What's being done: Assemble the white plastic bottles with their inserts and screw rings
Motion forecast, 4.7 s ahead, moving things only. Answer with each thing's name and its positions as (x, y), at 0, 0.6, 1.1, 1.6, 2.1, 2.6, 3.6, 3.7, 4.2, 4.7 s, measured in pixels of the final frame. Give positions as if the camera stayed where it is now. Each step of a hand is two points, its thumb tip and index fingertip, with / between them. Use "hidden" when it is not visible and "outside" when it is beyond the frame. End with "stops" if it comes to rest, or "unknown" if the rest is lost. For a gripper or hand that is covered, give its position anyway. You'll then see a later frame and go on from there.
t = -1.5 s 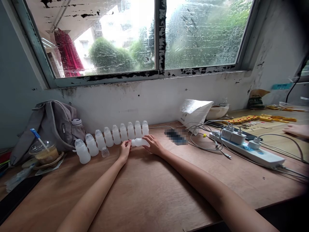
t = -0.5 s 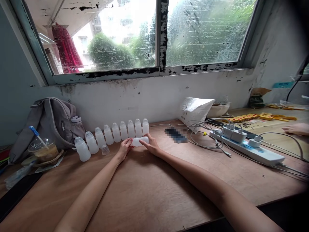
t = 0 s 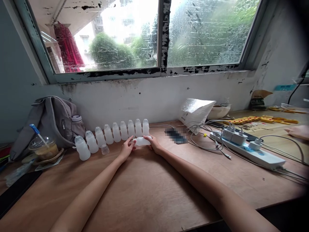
white plastic bottle body: (143, 141) (143, 140) (142, 142) (141, 144) (142, 145) (139, 145) (153, 130) stops
clear dome cap: (105, 150) (109, 146) (124, 145) (127, 147) (129, 147) (125, 144) (153, 123) stops
white screw ring: (135, 142) (134, 139) (134, 143) (133, 145) (134, 147) (130, 144) (153, 126) stops
left hand: (135, 141)/(134, 137) (112, 149)/(111, 144) (128, 145)/(127, 140) (132, 148)/(132, 143) (135, 150)/(134, 143) (129, 145)/(125, 138) (132, 146)/(131, 143) stops
right hand: (144, 136)/(144, 139) (145, 135)/(145, 138) (147, 134)/(145, 139) (146, 136)/(146, 141) (147, 137)/(148, 143) (141, 141)/(142, 144) (151, 136)/(154, 133) (151, 136)/(153, 133) (159, 137)/(162, 133) (166, 139)/(168, 137)

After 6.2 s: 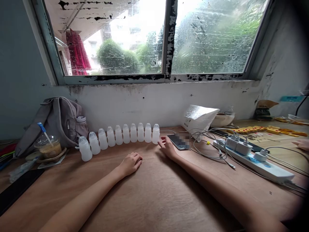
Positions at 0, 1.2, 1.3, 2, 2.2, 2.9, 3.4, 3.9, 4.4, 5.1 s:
white plastic bottle body: (156, 136) (148, 155) (148, 154) (151, 150) (151, 150) (146, 162) (146, 159) (150, 153) (149, 152) (161, 137)
clear dome cap: (156, 127) (137, 155) (136, 155) (114, 151) stops
white screw ring: (156, 130) (141, 154) (140, 155) (142, 148) (142, 148) (134, 160) (134, 158) (139, 152) (133, 150) (132, 152)
clear nipple insert: hidden hidden hidden (137, 147) (137, 147) hidden hidden (135, 153) (130, 150) (129, 153)
left hand: (142, 161)/(143, 161) (141, 159)/(139, 155) (140, 155)/(137, 160) (117, 145)/(112, 148) (118, 148)/(112, 148) (136, 161)/(136, 159) (134, 162)/(136, 159) (139, 157)/(138, 153) (133, 146)/(130, 153) (130, 147)/(129, 155)
right hand: (158, 142)/(160, 138) (150, 158)/(147, 151) (150, 158)/(147, 150) (153, 154)/(151, 145) (153, 154)/(151, 146) (145, 161)/(146, 162) (147, 164)/(146, 158) (152, 156)/(149, 149) (152, 156)/(150, 148) (158, 141)/(162, 138)

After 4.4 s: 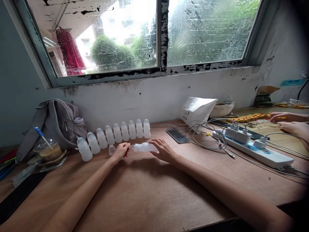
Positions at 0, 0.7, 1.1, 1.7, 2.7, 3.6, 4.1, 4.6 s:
white plastic bottle body: (146, 148) (159, 132) stops
white screw ring: (132, 148) (130, 149) (132, 143) (137, 151) (138, 152) (149, 144) (150, 143) (152, 143)
clear nipple insert: (129, 148) (128, 150) (130, 147) (134, 153) (134, 153) (133, 150) (134, 149) (134, 146)
left hand: (131, 143)/(129, 150) (129, 144)/(128, 152) (131, 147)/(130, 153) (135, 153)/(135, 150) (134, 152)/(136, 152) (132, 151)/(132, 146) (134, 153)/(135, 152) (135, 153)/(136, 151)
right hand: (151, 151)/(148, 144) (157, 136)/(160, 133) (161, 131)/(164, 127) (137, 155)/(137, 147) (139, 155)/(135, 147) (149, 145)/(148, 142) (150, 144)/(149, 137) (146, 125)/(146, 117)

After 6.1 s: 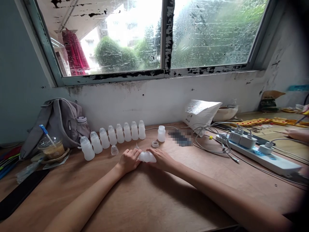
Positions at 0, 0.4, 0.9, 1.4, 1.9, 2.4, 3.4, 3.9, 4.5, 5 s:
white plastic bottle body: (149, 157) (150, 154) (148, 153) (155, 151) (157, 145) (156, 149) (158, 145) (156, 148) (156, 149) (150, 158)
clear dome cap: (138, 155) (136, 154) (134, 155) (139, 152) (141, 146) (140, 150) (124, 142) (125, 147) (117, 148) (117, 148)
white screw ring: (142, 156) (141, 154) (139, 154) (144, 152) (147, 145) (146, 149) (148, 141) (145, 147) (145, 147) (139, 156)
clear nipple insert: hidden hidden hidden hidden hidden hidden (144, 140) (141, 146) (141, 146) hidden
left hand: (141, 160)/(142, 152) (142, 159)/(136, 160) (139, 148)/(139, 163) (144, 157)/(140, 156) (145, 155)/(141, 141) (146, 150)/(141, 154) (126, 145)/(124, 139) (124, 147)/(127, 142) (118, 147)/(119, 142) (139, 158)/(140, 153)
right hand: (148, 164)/(146, 152) (147, 160)/(144, 149) (149, 160)/(145, 150) (155, 141)/(154, 149) (159, 138)/(159, 143) (156, 141)/(157, 146) (162, 140)/(158, 142) (159, 143)/(156, 145) (159, 142)/(156, 145) (152, 151)/(150, 154)

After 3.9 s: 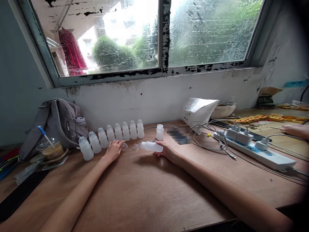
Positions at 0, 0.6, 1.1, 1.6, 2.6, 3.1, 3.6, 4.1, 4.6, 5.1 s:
white plastic bottle body: (154, 147) (154, 147) (148, 157) (145, 155) (146, 156) (154, 145) (153, 147) (154, 146) (156, 145) (150, 133)
clear dome cap: (124, 146) (116, 147) stops
white screw ring: (143, 146) (143, 146) (138, 155) (135, 156) (136, 156) (134, 149) (138, 151) (139, 151) (140, 151) (138, 149)
clear nipple insert: (139, 145) (139, 145) hidden hidden hidden (132, 152) (135, 153) (136, 152) (136, 152) (134, 151)
left hand: (123, 146)/(125, 142) (117, 147)/(117, 141) (137, 157)/(139, 152) (138, 159)/(137, 155) (138, 159)/(138, 155) (136, 155)/(136, 145) (140, 155)/(138, 148) (139, 154)/(138, 148) (139, 152)/(138, 149) (137, 149)/(136, 149)
right hand: (157, 141)/(154, 144) (157, 141)/(154, 144) (150, 150)/(149, 153) (148, 164)/(144, 157) (152, 160)/(145, 151) (153, 151)/(155, 143) (157, 138)/(152, 137) (151, 138)/(150, 138) (152, 134)/(152, 133) (152, 128)/(153, 128)

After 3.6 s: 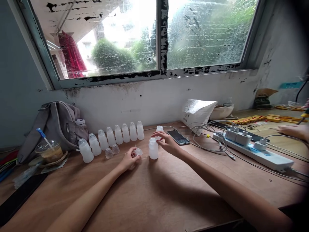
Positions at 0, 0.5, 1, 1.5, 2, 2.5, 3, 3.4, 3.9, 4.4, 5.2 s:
white plastic bottle body: (154, 149) (154, 148) (156, 146) (150, 135) stops
white screw ring: (138, 153) (139, 153) (140, 153) (138, 151) (138, 152) (140, 155) (143, 155) (147, 148) (144, 149) (147, 147) (148, 147)
clear nipple insert: (135, 155) (136, 154) (136, 154) (134, 152) (133, 152) (136, 154) (138, 154) (129, 151) stops
left hand: (140, 157)/(138, 149) (140, 156)/(138, 150) (139, 154)/(138, 151) (137, 151)/(136, 151) (137, 152)/(137, 151) (138, 154)/(139, 154) (139, 156)/(140, 153) (133, 151)/(131, 147) (129, 152)/(129, 148) (130, 153)/(131, 147) (118, 148)/(118, 147)
right hand: (156, 139)/(152, 138) (151, 139)/(150, 139) (151, 136)/(152, 135) (152, 129)/(153, 129) (149, 128)/(150, 127) (140, 159)/(137, 152) (142, 159)/(140, 152) (146, 151)/(147, 147) (148, 151)/(145, 149) (149, 149)/(148, 147) (150, 148)/(150, 148)

